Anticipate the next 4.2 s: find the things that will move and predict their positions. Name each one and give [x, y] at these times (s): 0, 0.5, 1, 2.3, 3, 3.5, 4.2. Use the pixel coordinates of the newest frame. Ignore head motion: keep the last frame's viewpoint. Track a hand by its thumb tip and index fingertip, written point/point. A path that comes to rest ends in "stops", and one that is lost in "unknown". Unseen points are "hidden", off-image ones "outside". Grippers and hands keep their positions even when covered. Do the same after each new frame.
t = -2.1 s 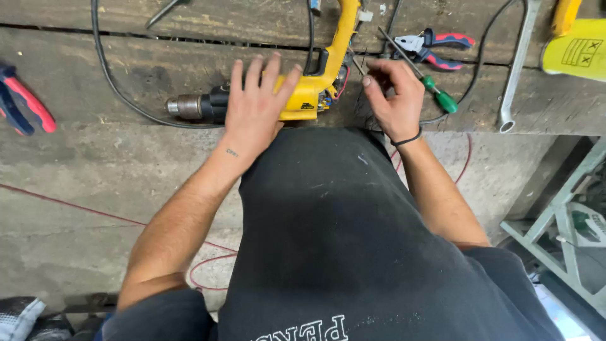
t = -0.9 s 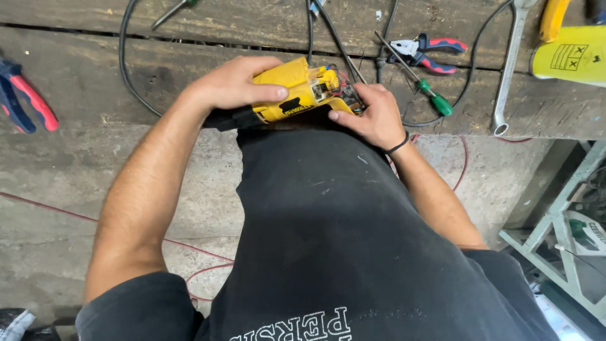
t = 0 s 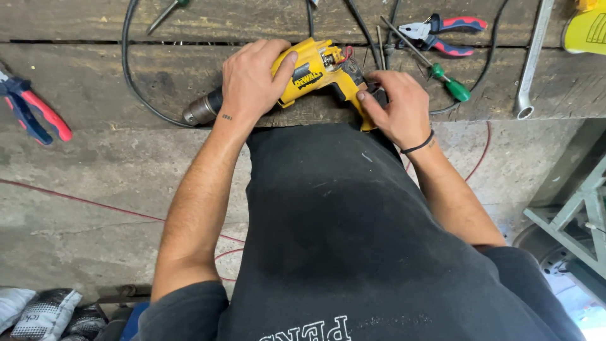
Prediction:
long green-handled screwdriver: [432, 67] [432, 67] [416, 49] [450, 8] [334, 117] [347, 98] [383, 122]
left hand: [291, 56]/[286, 48] [285, 55]/[284, 46] [137, 72]/[139, 62] [187, 138]/[169, 125] outside outside outside
right hand: [362, 93]/[369, 78] [340, 89]/[345, 54] [418, 46]/[426, 37] outside/[442, 5] [346, 121]/[334, 124] [348, 105]/[345, 112] [375, 137]/[379, 145]

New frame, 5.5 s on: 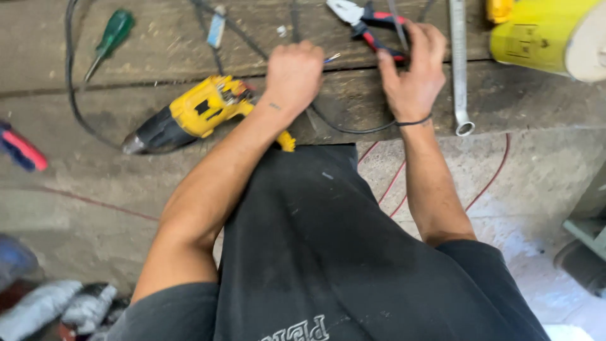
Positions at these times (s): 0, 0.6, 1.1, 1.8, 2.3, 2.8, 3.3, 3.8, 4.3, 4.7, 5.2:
long green-handled screwdriver: [403, 42] [303, 91] [275, 78] [290, 55] [278, 59] stops
short blue wire with metal terminal: [329, 60] [149, 69] [178, 87] [187, 90] [194, 94] [222, 93] [230, 84] [227, 81] [227, 85] [220, 93] [227, 97]
left hand: [314, 70]/[314, 66] [156, 85]/[144, 71] [175, 101]/[174, 90] [186, 97]/[182, 91] [192, 100]/[192, 95] [215, 96]/[212, 95] [229, 95]/[223, 93] [232, 100]/[215, 89] [228, 97]/[219, 92] [210, 107]/[211, 102] [213, 102]/[214, 98]
right hand: [384, 50]/[406, 23] [309, 97]/[308, 89] [299, 77]/[285, 74] [295, 54]/[294, 49] [278, 57]/[279, 53] [277, 57]/[282, 54] [279, 58]/[279, 53] stops

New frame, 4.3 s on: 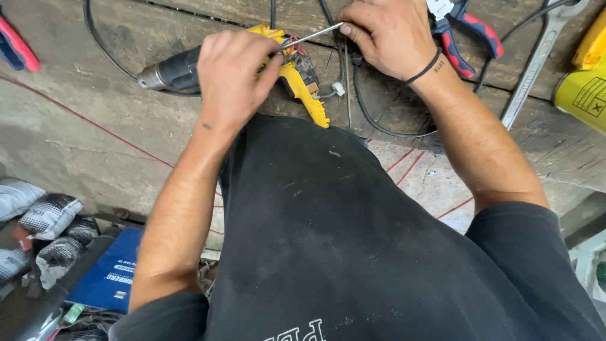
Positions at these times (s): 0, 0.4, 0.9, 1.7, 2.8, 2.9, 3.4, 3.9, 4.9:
long green-handled screwdriver: [342, 24] [340, 23] [341, 24] [342, 24] [341, 24] [341, 25] [341, 25] [340, 25] [322, 71]
short blue wire with metal terminal: [286, 43] [276, 50] [282, 57] stops
left hand: [282, 56]/[274, 48] [259, 62]/[262, 57] [264, 58]/[266, 53] [268, 62]/[268, 57] [269, 63]/[265, 57] [273, 67]/[264, 61] [283, 90]/[271, 62] [262, 79]/[265, 52] [265, 71]/[266, 53]
right hand: [344, 27]/[345, 21] [343, 25]/[343, 20] [343, 25]/[344, 21] [343, 27]/[344, 21] [343, 26]/[344, 22] [344, 27]/[346, 22] [342, 28]/[345, 23] [343, 27]/[343, 23] [303, 70]/[310, 56]

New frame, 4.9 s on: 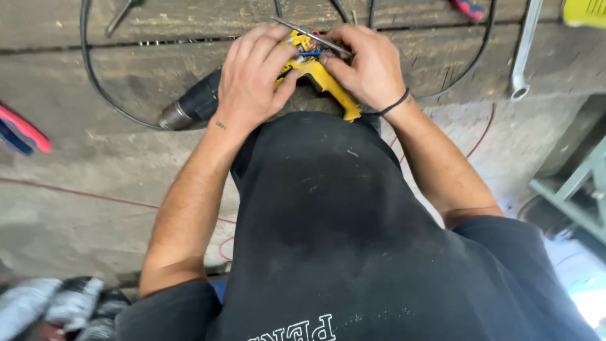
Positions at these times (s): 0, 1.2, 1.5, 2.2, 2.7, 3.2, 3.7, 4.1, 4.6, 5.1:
yellow DeWalt power drill: [267, 68] [252, 71] [253, 74] [251, 70] [263, 68] [263, 69] [261, 68] [264, 58] [260, 61] [263, 75]
long green-handled screwdriver: [347, 53] [330, 39] [315, 38] [309, 25] [306, 25] [307, 28] [318, 36] [317, 31] [305, 41] [300, 39]
short blue wire with metal terminal: [310, 54] [298, 53] [297, 56] [300, 55] [299, 55] [299, 53] [299, 56] [302, 50] hidden hidden
left hand: [296, 69]/[293, 50] [268, 51]/[270, 34] [273, 52]/[273, 39] [275, 52]/[275, 30] [299, 86]/[271, 24] [300, 85]/[271, 31] [303, 74]/[276, 32] [300, 66]/[278, 33] [298, 62]/[278, 33] [305, 78]/[277, 31]
right hand: [327, 59]/[330, 43] [308, 35]/[308, 29] [305, 43]/[306, 39] [301, 37]/[315, 36] [302, 39]/[313, 35] [302, 40]/[312, 37] [305, 46]/[313, 44] [310, 44]/[320, 46] [300, 48]/[313, 46] [300, 46]/[315, 48]

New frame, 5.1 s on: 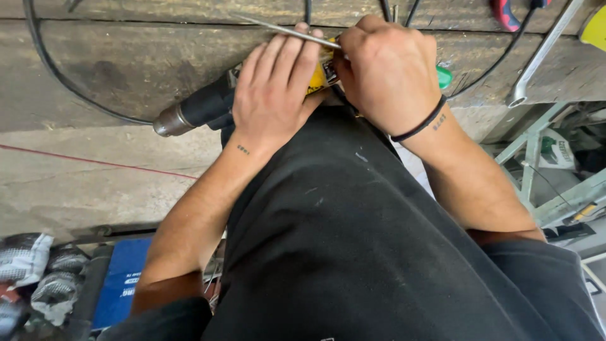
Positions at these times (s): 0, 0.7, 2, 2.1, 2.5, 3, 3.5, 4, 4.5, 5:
yellow DeWalt power drill: [289, 81] [287, 80] [280, 76] [280, 78] [278, 76] stops
long green-handled screwdriver: [341, 47] [363, 53] [387, 22] [412, 19] [478, 10] stops
short blue wire with metal terminal: hidden [336, 75] [348, 59] [348, 59] [348, 59] [339, 61] [338, 61] stops
left hand: [334, 87]/[315, 35] [327, 95]/[317, 39] [337, 58]/[328, 55] [328, 51]/[330, 49] [326, 44]/[327, 49] [322, 64]/[329, 35] [299, 102]/[298, 26] stops
right hand: [339, 55]/[356, 59] [344, 62]/[354, 56] [366, 33]/[365, 26] unknown

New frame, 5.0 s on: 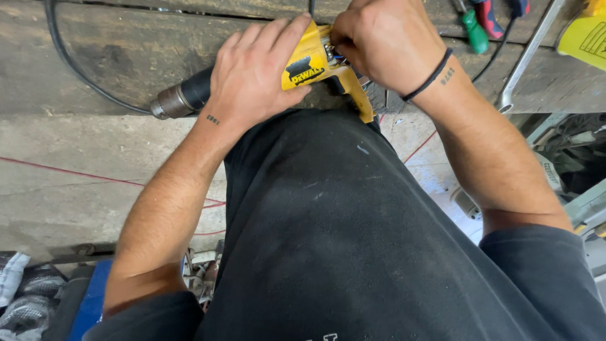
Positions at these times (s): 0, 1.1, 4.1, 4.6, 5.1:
red and blue combination pliers: [498, 11] [498, 11] hidden hidden [373, 89]
left hand: [304, 93]/[305, 18] [305, 93]/[307, 21] [327, 38]/[314, 35] [330, 38]/[313, 32] [308, 93]/[311, 25]

